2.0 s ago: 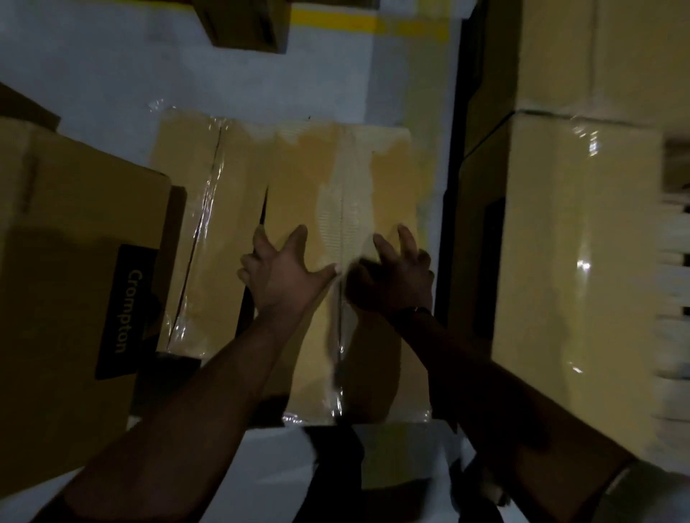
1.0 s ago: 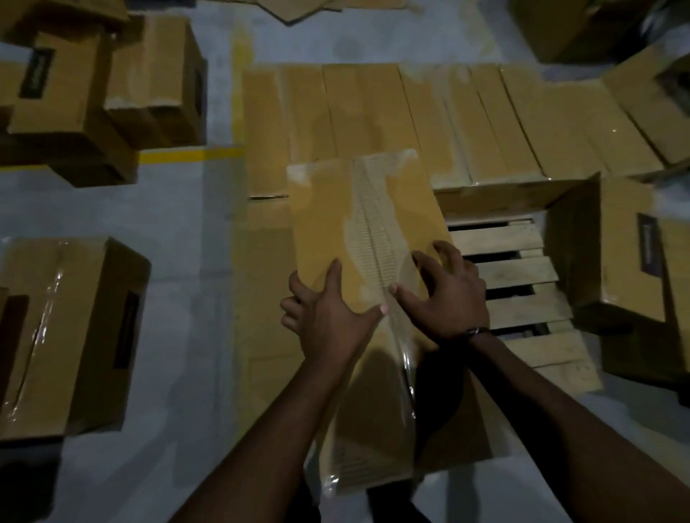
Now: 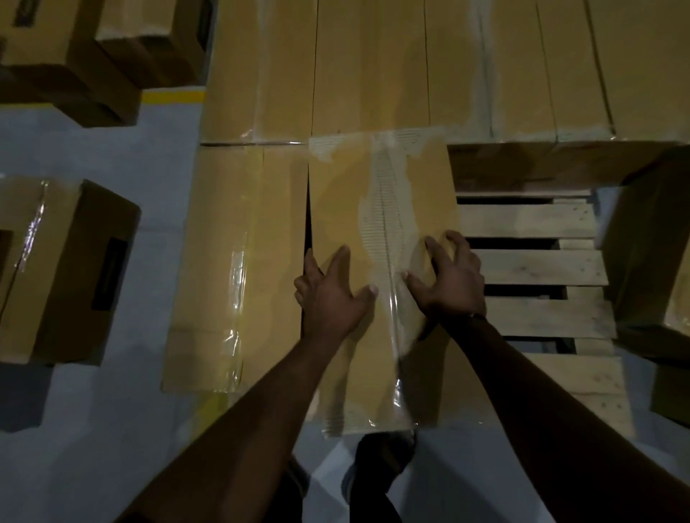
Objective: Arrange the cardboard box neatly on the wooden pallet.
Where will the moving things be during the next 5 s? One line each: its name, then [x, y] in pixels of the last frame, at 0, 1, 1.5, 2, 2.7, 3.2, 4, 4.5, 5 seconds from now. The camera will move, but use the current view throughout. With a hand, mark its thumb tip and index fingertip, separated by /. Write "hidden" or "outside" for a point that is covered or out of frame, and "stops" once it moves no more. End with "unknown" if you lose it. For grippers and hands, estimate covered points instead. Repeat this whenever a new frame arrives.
cardboard box with torn tape strip: [386, 270] [376, 277] [379, 275] [375, 266] [374, 264] [375, 263] [374, 264] [362, 260] [362, 260]
left hand: [375, 288]/[343, 245] [340, 340]/[326, 280] [326, 361]/[318, 297] [323, 369]/[316, 298] [322, 368]/[316, 300] [324, 362]/[316, 298] [325, 363]/[315, 299] [296, 379]/[303, 302] outside
right hand: [403, 272]/[431, 238] [351, 341]/[381, 296] [340, 411]/[335, 356] [342, 351]/[383, 315] [402, 309]/[424, 310] [322, 363]/[339, 328] [343, 330]/[375, 297] [340, 349]/[398, 291] outside

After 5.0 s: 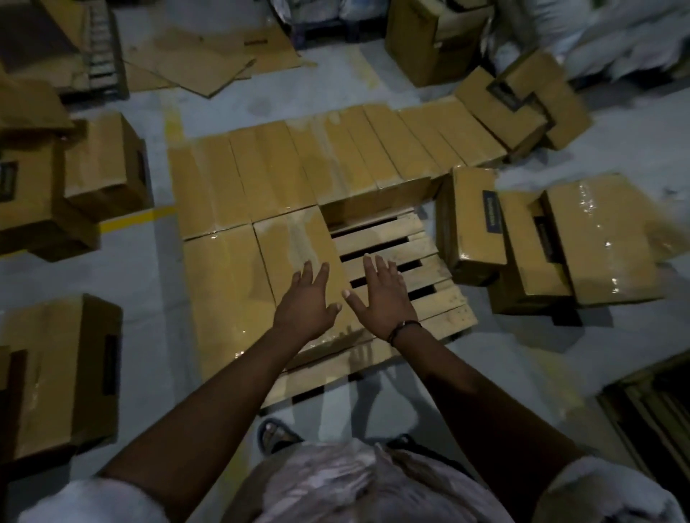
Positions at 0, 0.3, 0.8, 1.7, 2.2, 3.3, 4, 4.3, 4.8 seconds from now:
cardboard box with wrinkled clear tape: [598, 237] [598, 237] [598, 237] [598, 237] [598, 237] [585, 243] [523, 231] [443, 247] [392, 257]
left hand: [341, 301]/[323, 258] [462, 309]/[439, 262] [554, 304]/[536, 260] [612, 233]/[597, 206] [613, 233]/[595, 216] [603, 238]/[577, 230] [542, 221]/[517, 207] [455, 240]/[434, 229] [400, 256]/[376, 246]
right hand: [346, 289]/[369, 254] [475, 298]/[492, 262] [604, 292]/[621, 269] [657, 214]/[673, 202] [657, 214]/[668, 204] [612, 239]/[625, 227] [547, 220]/[556, 208] [463, 243]/[469, 226] [405, 253]/[410, 232]

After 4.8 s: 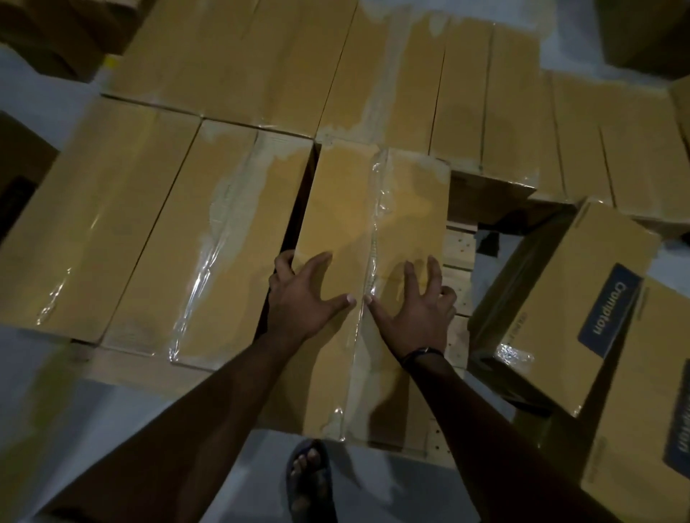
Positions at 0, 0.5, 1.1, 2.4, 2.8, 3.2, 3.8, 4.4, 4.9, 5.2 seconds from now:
cardboard box with wrinkled clear tape: [367, 286] [349, 279] [342, 270] [344, 272] [343, 268] stops
left hand: [353, 296]/[327, 252] [323, 327]/[306, 280] [311, 350]/[292, 291] [305, 286]/[295, 228] [306, 288]/[293, 242] unknown
right hand: [368, 297]/[410, 264] [356, 308]/[403, 281] [365, 360]/[379, 376] [390, 258]/[396, 272] [384, 336]/[385, 344] unknown

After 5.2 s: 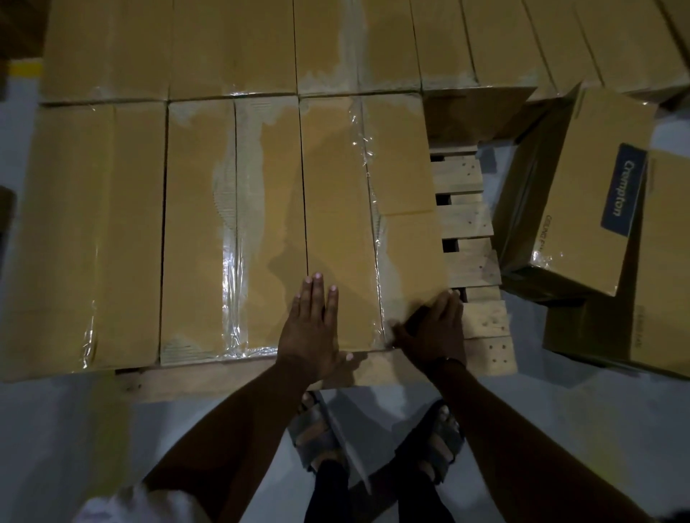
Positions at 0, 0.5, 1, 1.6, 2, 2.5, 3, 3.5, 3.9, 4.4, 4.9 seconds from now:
left hand: [358, 347]/[329, 282] [365, 348]/[330, 281] [365, 347]/[331, 283] [362, 350]/[330, 282] [363, 320]/[327, 269] [375, 284]/[278, 167] unknown
right hand: [389, 321]/[448, 296] [376, 347]/[388, 300] [375, 341]/[384, 298] [383, 339]/[396, 297] [391, 328]/[405, 288] [481, 285]/[512, 184] unknown

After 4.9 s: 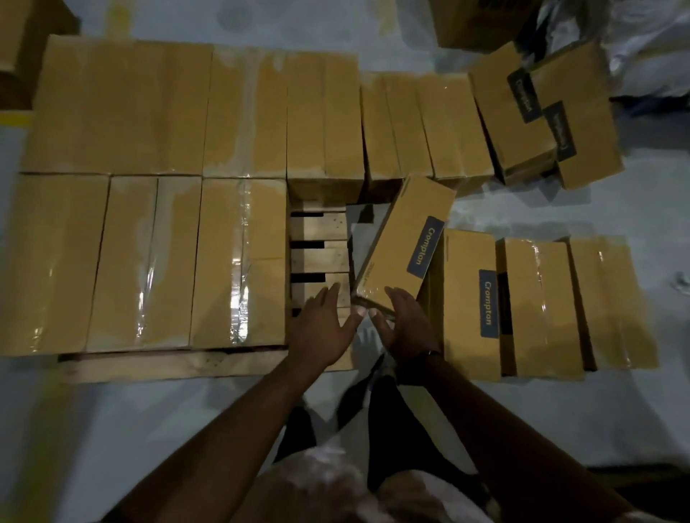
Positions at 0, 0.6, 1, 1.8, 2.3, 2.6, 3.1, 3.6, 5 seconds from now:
cardboard box with Crompton label: [404, 246] [411, 242] [420, 251] [418, 254] [411, 273] [400, 275] [343, 265] [330, 260] [329, 260]
left hand: [363, 307]/[335, 281] [372, 267]/[369, 266] [378, 264]/[382, 275] [417, 270]/[393, 254] [406, 274]/[382, 246] [390, 288]/[370, 256] [338, 292]/[313, 254] [317, 296]/[302, 256] [289, 344]/[298, 300]
right hand: [371, 311]/[387, 293] [369, 255]/[391, 243] [383, 274]/[405, 249] [433, 276]/[453, 249] [434, 275]/[454, 260] [418, 287]/[429, 269] [361, 281]/[363, 261] [341, 286]/[347, 261] [322, 336]/[315, 306]

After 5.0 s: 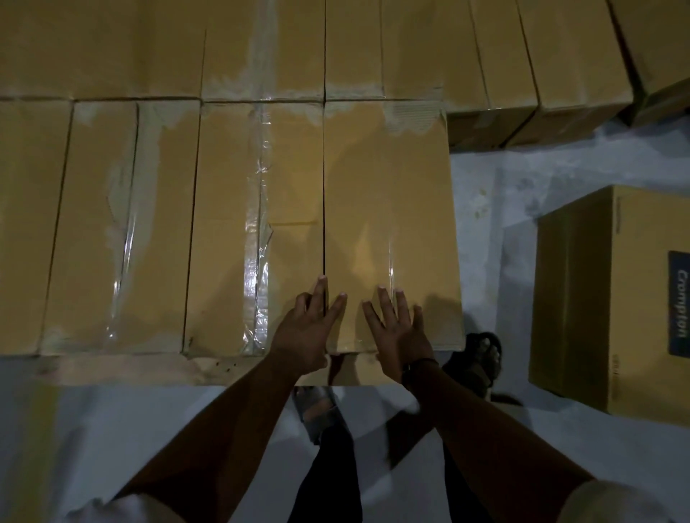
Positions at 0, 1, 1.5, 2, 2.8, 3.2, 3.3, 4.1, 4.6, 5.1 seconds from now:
left hand: [328, 357]/[343, 288] [357, 312]/[351, 244] [358, 312]/[351, 244] [414, 297]/[390, 237] [417, 295]/[390, 238] [356, 301]/[322, 262] [345, 314]/[312, 275] [337, 310]/[304, 245] [301, 402]/[237, 261] outside
right hand: [379, 345]/[369, 298] [457, 250]/[505, 252] [420, 260]/[440, 253] [426, 252]/[466, 248] [429, 242]/[456, 223] [364, 310]/[367, 256] [356, 334]/[358, 268] [343, 296]/[360, 215] [402, 382]/[518, 200] outside

